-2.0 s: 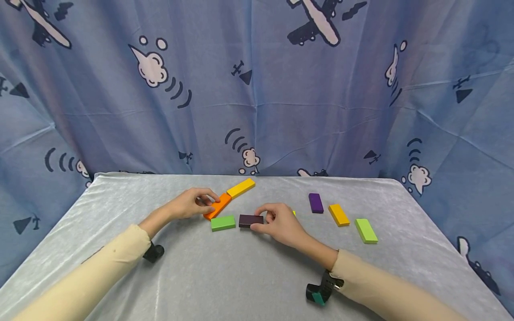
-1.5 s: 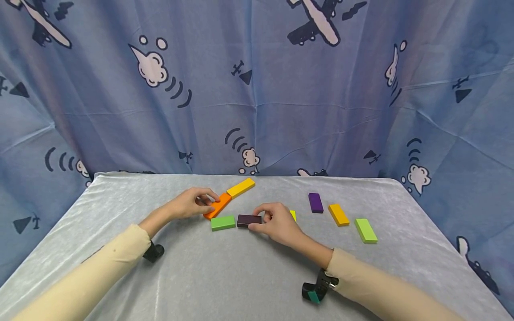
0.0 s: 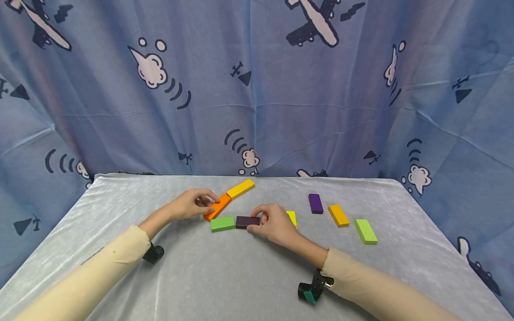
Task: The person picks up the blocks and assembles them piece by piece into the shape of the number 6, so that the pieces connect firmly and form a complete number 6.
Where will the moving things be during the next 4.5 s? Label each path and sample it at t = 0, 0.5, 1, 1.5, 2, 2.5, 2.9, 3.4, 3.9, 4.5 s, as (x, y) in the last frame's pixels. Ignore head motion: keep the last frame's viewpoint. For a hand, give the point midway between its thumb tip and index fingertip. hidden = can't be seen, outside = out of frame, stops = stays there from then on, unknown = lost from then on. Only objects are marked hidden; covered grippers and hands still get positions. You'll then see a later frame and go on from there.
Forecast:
right hand: (258, 223) (258, 223) (258, 222) (270, 216) (287, 212) (302, 215) (307, 221) (307, 224) (301, 221) (301, 222)

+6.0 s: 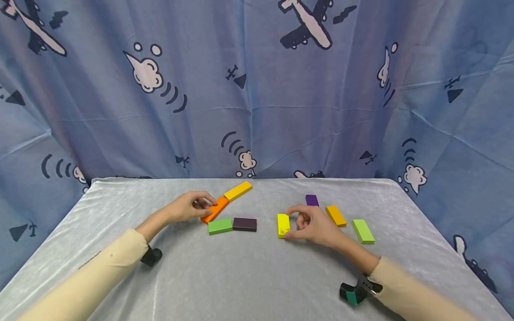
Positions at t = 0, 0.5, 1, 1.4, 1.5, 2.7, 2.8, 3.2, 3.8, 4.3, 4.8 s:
bright yellow block: (284, 226) (278, 230) (272, 235) (267, 239) (267, 240) (257, 243) stops
right hand: (294, 226) (288, 230) (282, 235) (278, 238) (277, 239) (267, 242) (266, 243) (266, 243) (266, 243) (271, 238) (288, 231)

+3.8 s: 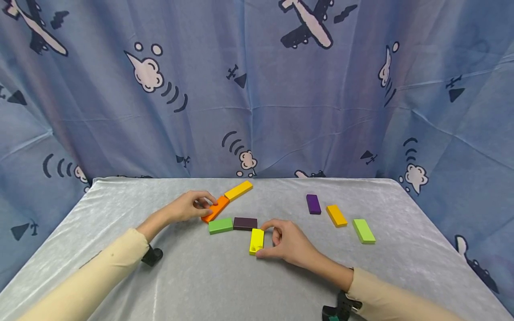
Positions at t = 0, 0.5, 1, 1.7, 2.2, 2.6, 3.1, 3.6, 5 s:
right hand: (267, 243) (272, 237) (288, 231) (321, 222) (335, 218) (343, 215) (355, 212) (362, 215) (370, 229)

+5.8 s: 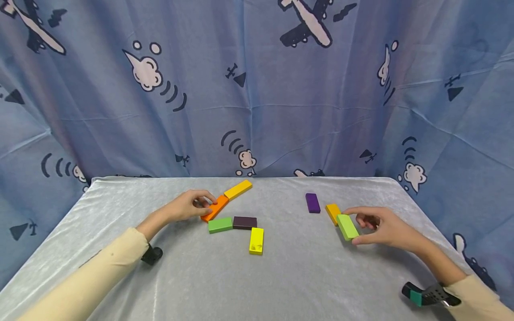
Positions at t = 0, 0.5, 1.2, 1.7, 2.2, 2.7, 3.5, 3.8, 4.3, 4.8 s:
light green block: (348, 227) (334, 229) (312, 237) (296, 246) (283, 255) (272, 258) (252, 278) (245, 283) (238, 282) (239, 282)
right hand: (356, 226) (343, 229) (320, 236) (303, 244) (290, 251) (279, 255) (259, 276) (252, 282) (246, 283) (246, 281)

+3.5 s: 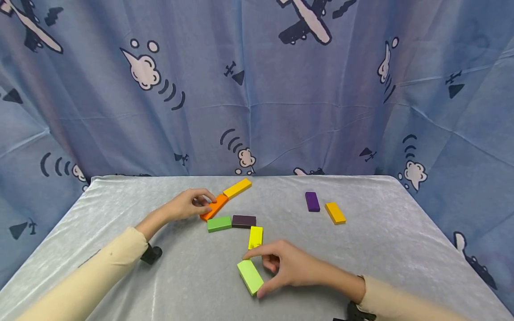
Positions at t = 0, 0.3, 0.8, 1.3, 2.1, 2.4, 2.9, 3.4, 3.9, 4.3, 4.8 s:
light green block: (251, 277) (243, 282) (237, 281) (237, 281) (235, 273) (234, 269) (235, 266) (236, 265) stops
right hand: (257, 275) (251, 281) (245, 282) (245, 280) (251, 278) (254, 272) (253, 266) (252, 265) (253, 262) stops

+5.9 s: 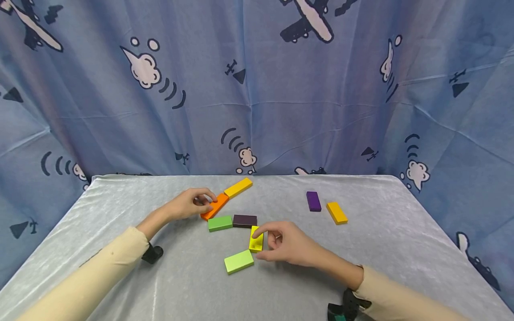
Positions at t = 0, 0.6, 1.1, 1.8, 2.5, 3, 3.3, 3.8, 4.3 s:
amber yellow block: (337, 212) (337, 212) (337, 212) (337, 212) (337, 212) (336, 212) (335, 211) (318, 208) (286, 214)
right hand: (264, 247) (316, 219) (337, 211) (347, 209) (345, 211) (343, 212) (342, 211) (327, 208) (295, 213)

